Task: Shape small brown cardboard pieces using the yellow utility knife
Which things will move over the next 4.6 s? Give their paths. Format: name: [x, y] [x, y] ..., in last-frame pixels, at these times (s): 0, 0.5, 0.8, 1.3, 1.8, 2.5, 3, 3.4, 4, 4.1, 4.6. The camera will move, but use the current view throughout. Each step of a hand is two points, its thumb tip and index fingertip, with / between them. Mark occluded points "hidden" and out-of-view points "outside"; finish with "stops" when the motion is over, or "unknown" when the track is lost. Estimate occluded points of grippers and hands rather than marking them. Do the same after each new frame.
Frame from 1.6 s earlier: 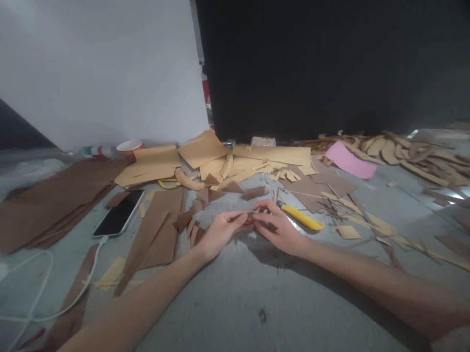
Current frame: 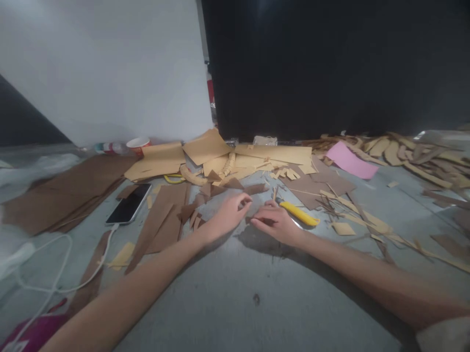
small brown cardboard piece: [250, 221] [255, 236] [252, 228] hidden hidden hidden hidden hidden hidden hidden hidden
stack of narrow brown cardboard pieces: [255, 189] [262, 190] [257, 187] [247, 215] [247, 214] [245, 213] [245, 216] [244, 208] stops
left hand: [251, 203]/[253, 205] [261, 188]/[262, 188] [257, 193]/[256, 193] [248, 218]/[251, 220] [247, 219]/[249, 222] [247, 216]/[248, 221] [248, 218]/[248, 225] [245, 211]/[247, 218] [246, 215]/[250, 206] [246, 215]/[250, 207] [244, 212]/[247, 207]
right hand: [253, 220]/[257, 228] [256, 239]/[260, 242] [252, 232]/[251, 236] [263, 204]/[261, 207] [260, 207]/[259, 206] [259, 210]/[252, 206] [260, 215]/[251, 207] [258, 214]/[256, 207] [258, 213]/[254, 213] [258, 213]/[254, 213] [254, 211]/[255, 208]

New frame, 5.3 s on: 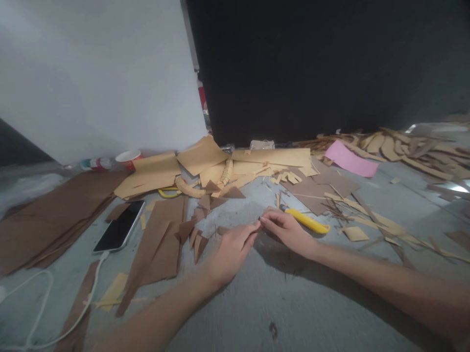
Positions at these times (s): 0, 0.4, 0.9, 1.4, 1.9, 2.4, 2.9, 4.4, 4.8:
stack of narrow brown cardboard pieces: [258, 223] [258, 222] [256, 224] [254, 226] [251, 232] [247, 223] [249, 222] [253, 225] [254, 226]
left hand: [254, 235]/[261, 228] [253, 234]/[260, 227] [253, 234]/[258, 225] [253, 233]/[257, 226] [254, 237]/[258, 223] [251, 226]/[253, 219] [248, 222]/[250, 213] [251, 230]/[258, 219] [253, 231]/[259, 220]
right hand: [261, 218]/[263, 230] [262, 220]/[264, 228] [263, 222]/[261, 225] [259, 227]/[261, 234] [258, 226]/[259, 231] [266, 216]/[264, 220] [263, 220]/[259, 220] [261, 226]/[256, 226] [260, 228]/[259, 230]

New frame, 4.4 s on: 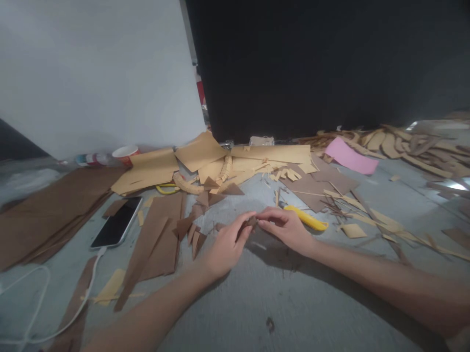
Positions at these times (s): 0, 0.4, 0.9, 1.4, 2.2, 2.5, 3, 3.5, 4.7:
stack of narrow brown cardboard pieces: [251, 222] [252, 223] [251, 222] [251, 226] [265, 210] [266, 212] [260, 186] stops
brown cardboard triangles: [197, 240] [197, 240] [197, 240] [197, 240] [197, 240] [210, 239] [233, 238] [257, 236] [253, 227]
left hand: [250, 226]/[256, 215] [251, 227]/[257, 216] [251, 226]/[251, 215] [252, 227]/[254, 220] [248, 247]/[257, 237] [208, 229]/[208, 231] [219, 227]/[228, 226] [251, 240]/[251, 241] [250, 227]/[250, 222]
right hand: [259, 223]/[255, 223] [258, 225]/[257, 227] [259, 223]/[258, 226] [256, 229]/[257, 234] [270, 204]/[267, 207] [272, 206]/[267, 210] [263, 218]/[256, 210] [259, 244]/[254, 230] [256, 228]/[256, 218]

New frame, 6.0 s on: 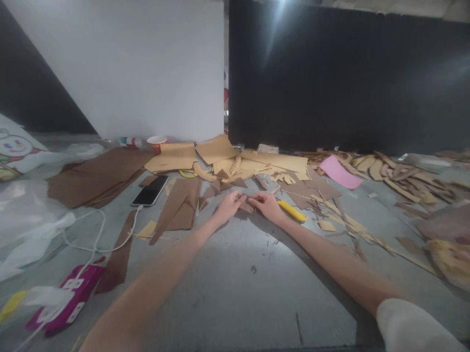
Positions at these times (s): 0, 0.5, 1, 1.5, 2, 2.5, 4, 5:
right hand: [248, 199]/[250, 204] [248, 197]/[251, 200] [246, 204]/[245, 201] [243, 207]/[243, 202] [243, 208]/[242, 204] [252, 198]/[246, 198] [253, 193]/[253, 190] [248, 198]/[246, 200]

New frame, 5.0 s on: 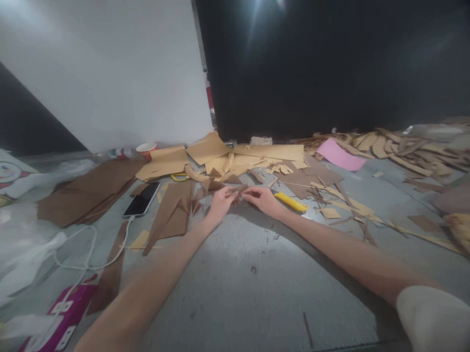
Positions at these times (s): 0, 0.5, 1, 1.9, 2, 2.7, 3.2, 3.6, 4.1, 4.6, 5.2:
brown cardboard triangles: [240, 194] [241, 197] [242, 199] [242, 201] [242, 201] [242, 200] [239, 200] stops
left hand: [241, 191]/[239, 193] [242, 193]/[241, 197] [242, 191]/[244, 200] [250, 197]/[245, 202] [249, 197]/[246, 202] [246, 194]/[241, 201] [240, 199]/[238, 205] [237, 222]/[243, 209] stops
right hand: [242, 196]/[241, 198] [243, 193]/[245, 199] [244, 193]/[246, 190] [244, 194]/[247, 197] [244, 193]/[248, 197] [242, 195]/[251, 203] [243, 197]/[250, 203] [239, 203]/[244, 203] [241, 203]/[241, 201] [242, 203]/[240, 204] [247, 210]/[238, 206]

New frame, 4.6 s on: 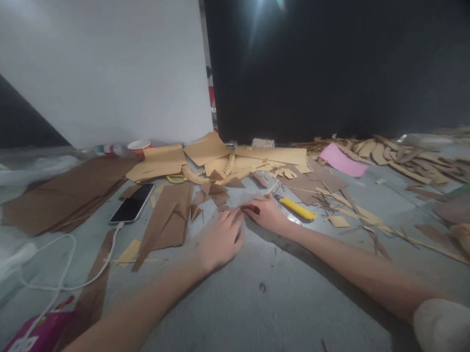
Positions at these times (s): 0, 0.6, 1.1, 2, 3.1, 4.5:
right hand: [246, 209]/[243, 210] [252, 217]/[241, 212] [251, 218]/[242, 211] [252, 211]/[244, 211] [248, 211]/[245, 212] [246, 212]/[243, 213]

